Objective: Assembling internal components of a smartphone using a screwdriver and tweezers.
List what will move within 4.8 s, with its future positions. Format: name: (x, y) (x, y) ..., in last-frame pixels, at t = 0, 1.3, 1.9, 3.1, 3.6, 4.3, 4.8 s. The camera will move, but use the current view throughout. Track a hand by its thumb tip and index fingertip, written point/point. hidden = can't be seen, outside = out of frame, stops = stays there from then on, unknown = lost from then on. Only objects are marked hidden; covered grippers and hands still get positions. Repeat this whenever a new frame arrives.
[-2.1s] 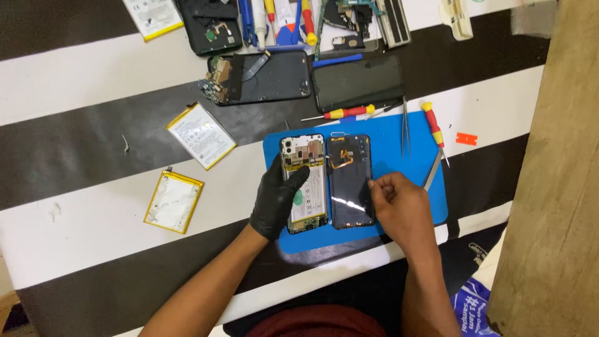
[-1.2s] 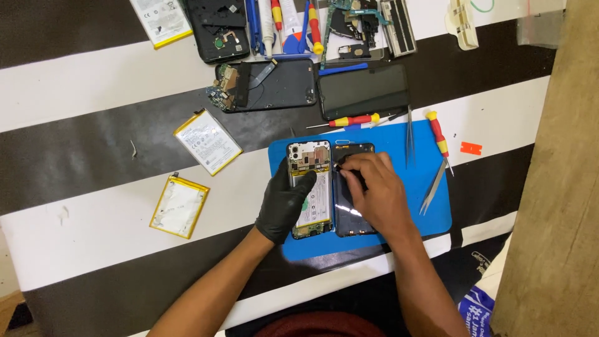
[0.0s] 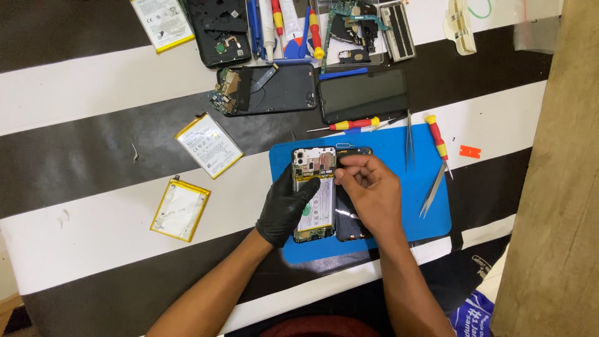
right hand: (339, 171)/(341, 161) (341, 178)/(345, 162) (338, 179)/(336, 175) (372, 197)/(377, 195) (367, 210)/(367, 203) (366, 203)/(363, 205) (328, 175)/(327, 180)

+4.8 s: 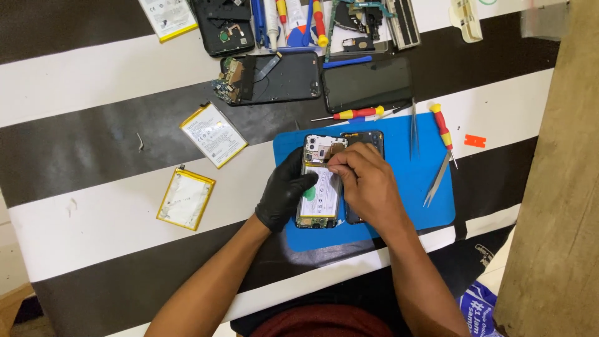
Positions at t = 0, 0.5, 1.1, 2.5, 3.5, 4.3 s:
left hand: (321, 174)/(320, 147) (323, 166)/(322, 146) (324, 167)/(324, 147) (327, 158)/(320, 148) stops
right hand: (333, 163)/(331, 168) (330, 162)/(327, 161) (332, 162)/(329, 158) (348, 157)/(345, 155) (326, 161)/(324, 161) (433, 175)/(447, 176)

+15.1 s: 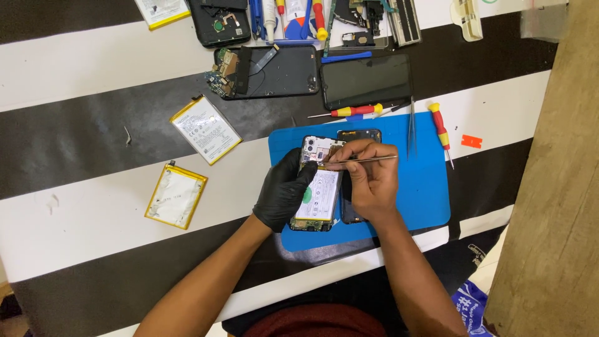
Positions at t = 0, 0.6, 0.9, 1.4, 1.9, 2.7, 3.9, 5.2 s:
silver metal tweezers: (358, 161) (358, 167) (388, 160) (467, 160) (420, 173) hidden (422, 175) (422, 175)
red and yellow screwdriver: (441, 129) (441, 129) (441, 129) (441, 129) (441, 129) (399, 140) (359, 154) (346, 164)
right hand: (356, 159)/(365, 157) (353, 164)/(364, 165) (385, 159)/(397, 157) (462, 156)/(497, 136) (425, 166)/(436, 143) (388, 151)/(444, 114) (352, 159)/(394, 135) (337, 166)/(368, 160)

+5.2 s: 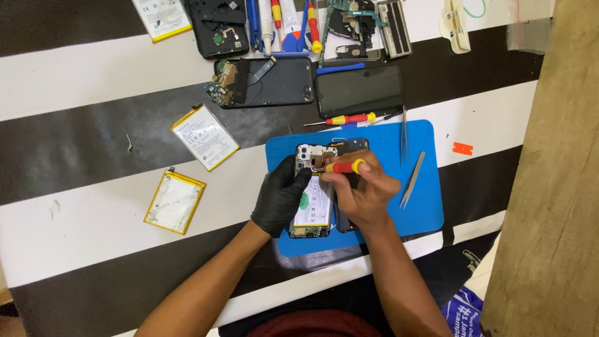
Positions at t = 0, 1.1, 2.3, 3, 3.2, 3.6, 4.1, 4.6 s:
left hand: (318, 168)/(310, 157) (316, 168)/(312, 160) (315, 170)/(311, 160) (318, 170)/(309, 160) (316, 171)/(313, 160) (309, 175)/(313, 162) stops
right hand: (331, 172)/(361, 164) (328, 174)/(361, 164) (330, 170)/(355, 157) (327, 168)/(351, 155) stops

